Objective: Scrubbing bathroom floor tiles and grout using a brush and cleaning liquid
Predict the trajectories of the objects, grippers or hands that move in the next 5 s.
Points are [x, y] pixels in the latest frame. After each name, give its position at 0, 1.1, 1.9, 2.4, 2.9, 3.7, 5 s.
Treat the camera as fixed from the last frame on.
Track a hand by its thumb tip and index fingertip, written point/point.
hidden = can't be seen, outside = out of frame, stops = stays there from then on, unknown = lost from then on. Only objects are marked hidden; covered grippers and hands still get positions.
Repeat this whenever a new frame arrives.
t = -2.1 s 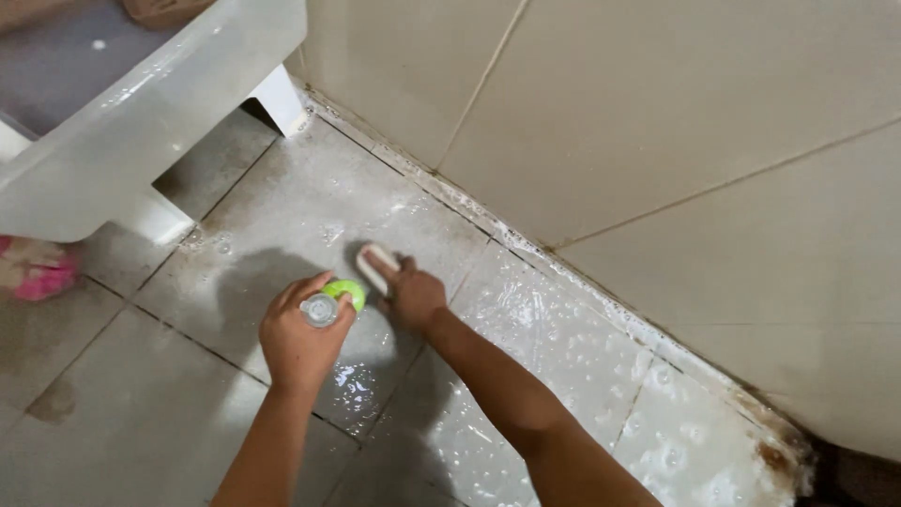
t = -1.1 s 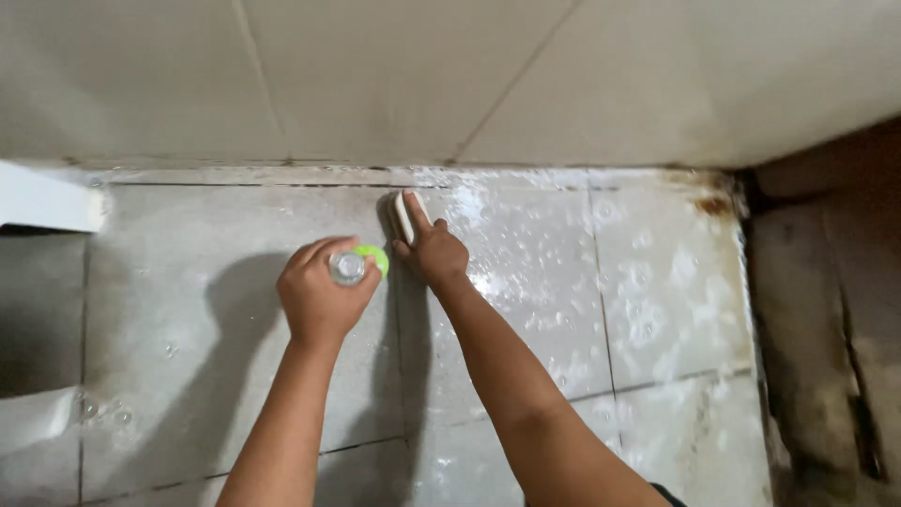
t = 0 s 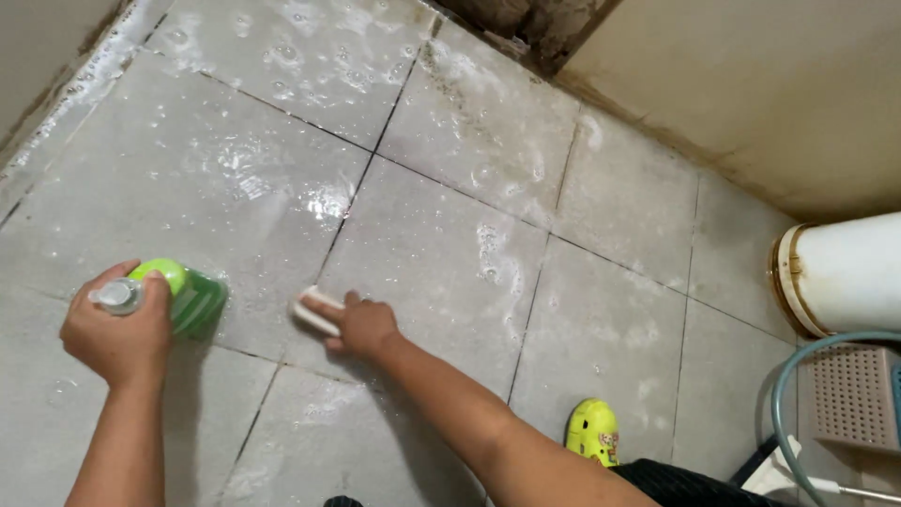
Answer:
white scrub brush: [318, 311] [328, 402] [410, 264] [589, 220] [437, 221] [623, 264] [607, 322]
green pump bottle of cleaning liquid: [175, 297] [302, 244] [329, 228] [330, 217] [324, 198] [324, 195] [298, 222]
left hand: [152, 276]/[140, 262] [295, 212]/[272, 202] [327, 203]/[305, 193] [326, 190]/[306, 180] [331, 188]/[310, 170] [329, 192]/[309, 173] [336, 178]/[324, 165]
right hand: [328, 339]/[307, 293] [343, 425]/[314, 383] [414, 287]/[405, 248] [570, 233]/[602, 211] [439, 240]/[442, 201] [590, 259]/[631, 245] [582, 321]/[622, 309]

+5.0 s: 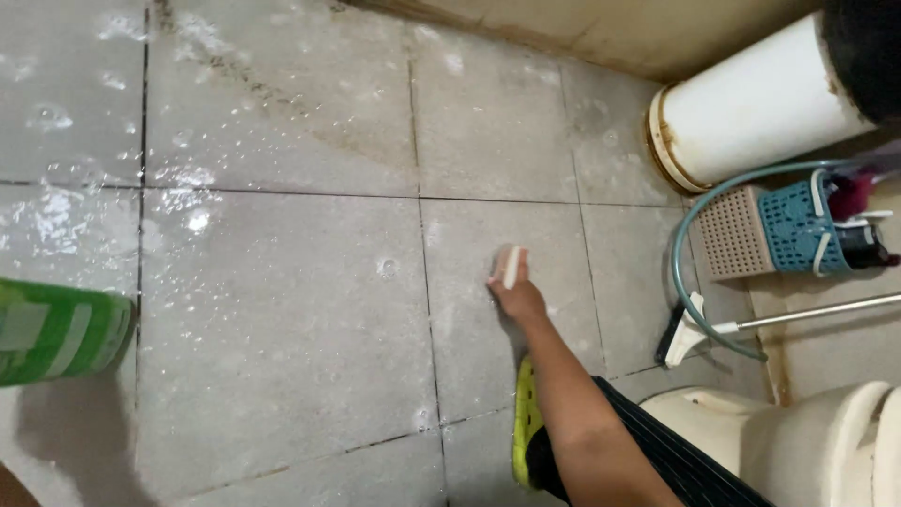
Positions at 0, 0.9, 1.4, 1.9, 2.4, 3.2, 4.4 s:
white scrub brush: [511, 268] [378, 334] [409, 263] [393, 329] [581, 148] [528, 96] [463, 213]
green pump bottle of cleaning liquid: [49, 332] [273, 282] [271, 275] [330, 207] [357, 191] [355, 167] [343, 165]
left hand: [79, 248]/[53, 235] [271, 261]/[249, 241] [266, 264]/[250, 241] [323, 194]/[299, 178] [347, 173]/[325, 157] [354, 159]/[331, 138] [331, 144]/[308, 134]
right hand: [486, 277]/[522, 247] [369, 371]/[368, 319] [413, 292]/[393, 253] [408, 349]/[373, 325] [557, 147]/[580, 130] [507, 107]/[529, 84] [472, 224]/[457, 198]

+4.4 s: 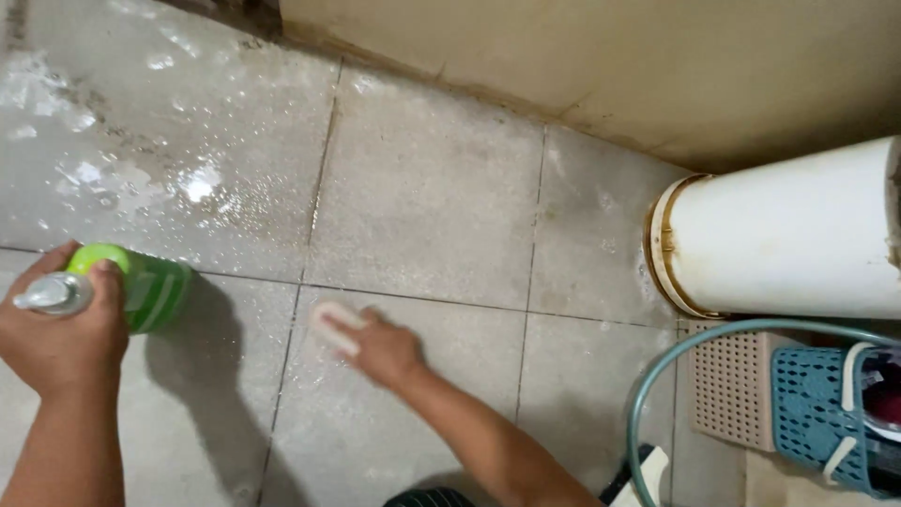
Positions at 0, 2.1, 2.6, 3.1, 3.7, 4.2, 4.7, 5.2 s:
white scrub brush: [341, 328] [433, 444] [520, 482] [156, 328] [402, 302] [319, 287] [117, 157] [540, 168]
green pump bottle of cleaning liquid: [124, 287] hidden hidden [13, 225] [11, 203] outside outside [66, 152]
right hand: [348, 344]/[340, 308] [408, 453]/[450, 434] [503, 479]/[540, 467] [139, 361]/[141, 307] [367, 307]/[419, 297] [283, 289]/[343, 268] [115, 187]/[98, 133] [507, 160]/[549, 152]

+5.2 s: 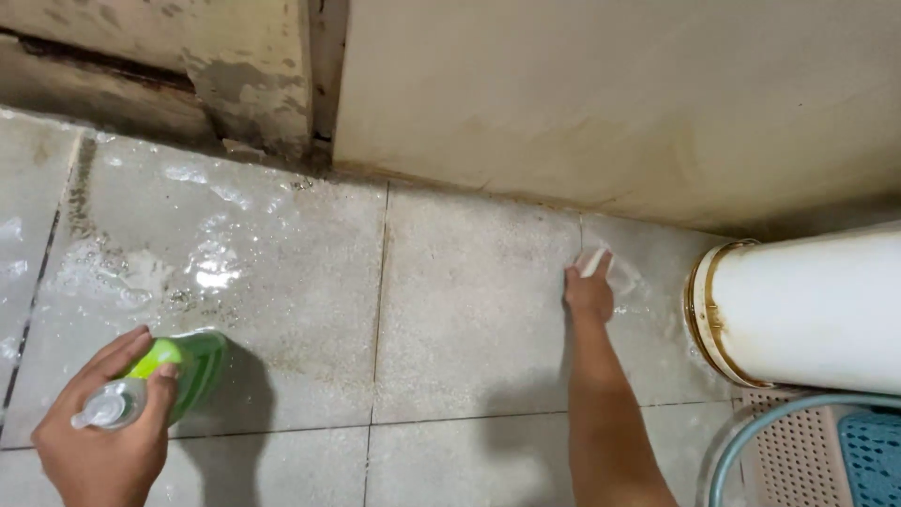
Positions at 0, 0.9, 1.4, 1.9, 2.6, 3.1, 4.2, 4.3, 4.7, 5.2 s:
white scrub brush: [594, 265] [608, 251] [471, 297] [580, 302] [315, 222] [341, 234] [471, 410] [412, 451] [338, 455] outside
green pump bottle of cleaning liquid: [175, 373] hidden hidden hidden [118, 434] [120, 433] [132, 424] [139, 411] [148, 337] [183, 305]
right hand: [561, 260]/[599, 246] [587, 255]/[621, 239] [467, 332]/[467, 294] [559, 314]/[591, 290] [309, 264]/[319, 213] [336, 271]/[331, 218] [473, 443]/[471, 379] [421, 484]/[414, 424] [330, 470]/[317, 452] outside/[293, 487]

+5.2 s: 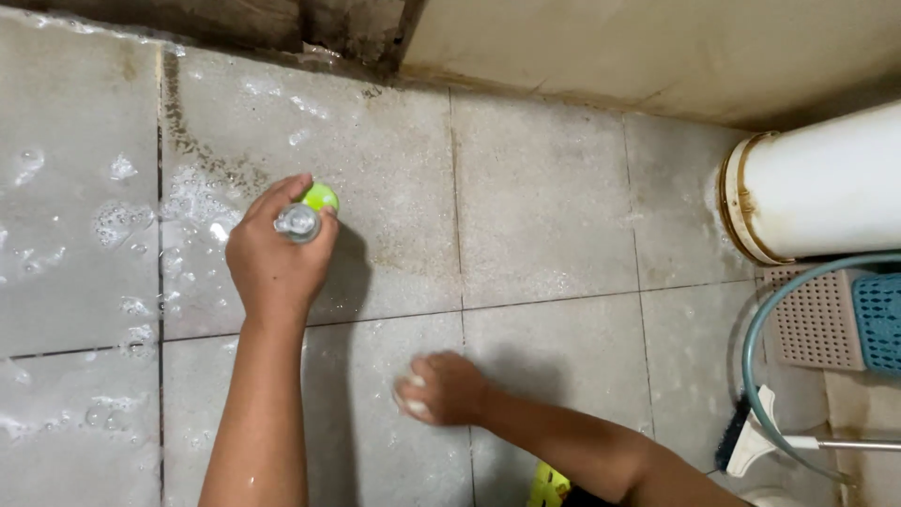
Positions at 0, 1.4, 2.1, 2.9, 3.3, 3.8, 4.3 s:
white scrub brush: [417, 393] [478, 287] [428, 306] [405, 432] [377, 269] [319, 296] [246, 331]
green pump bottle of cleaning liquid: [318, 207] [294, 230] [223, 268] outside stops
left hand: [325, 216]/[308, 188] [307, 238]/[286, 214] [216, 285]/[186, 265] [303, 401]/[242, 377] [299, 400]/[277, 354] outside/[146, 463] [144, 418]/outside
right hand: [404, 393]/[410, 373] [460, 306]/[432, 279] [411, 332]/[412, 323] [395, 438]/[389, 404] [358, 287]/[378, 261] [296, 326]/[311, 293] [224, 358]/[241, 330]

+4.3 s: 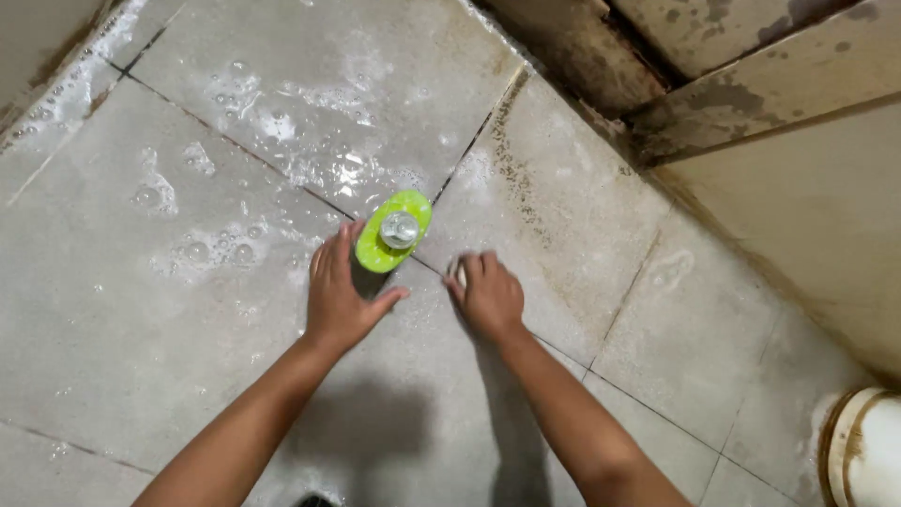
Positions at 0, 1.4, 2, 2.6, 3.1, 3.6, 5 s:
white scrub brush: [463, 276] [369, 416] [425, 451] [275, 420] [387, 329] [475, 292] [399, 326]
left hand: [404, 295]/[341, 223] [368, 354]/[364, 305] [354, 339]/[348, 285] [196, 333]/[182, 303] [357, 388]/[361, 332] [356, 381]/[369, 336] [342, 418]/[352, 315]
right hand: [440, 285]/[456, 273] [359, 419]/[364, 396] [416, 440]/[413, 425] [264, 423]/[265, 396] [378, 338]/[390, 324] [455, 306]/[472, 285] [385, 334]/[394, 315]

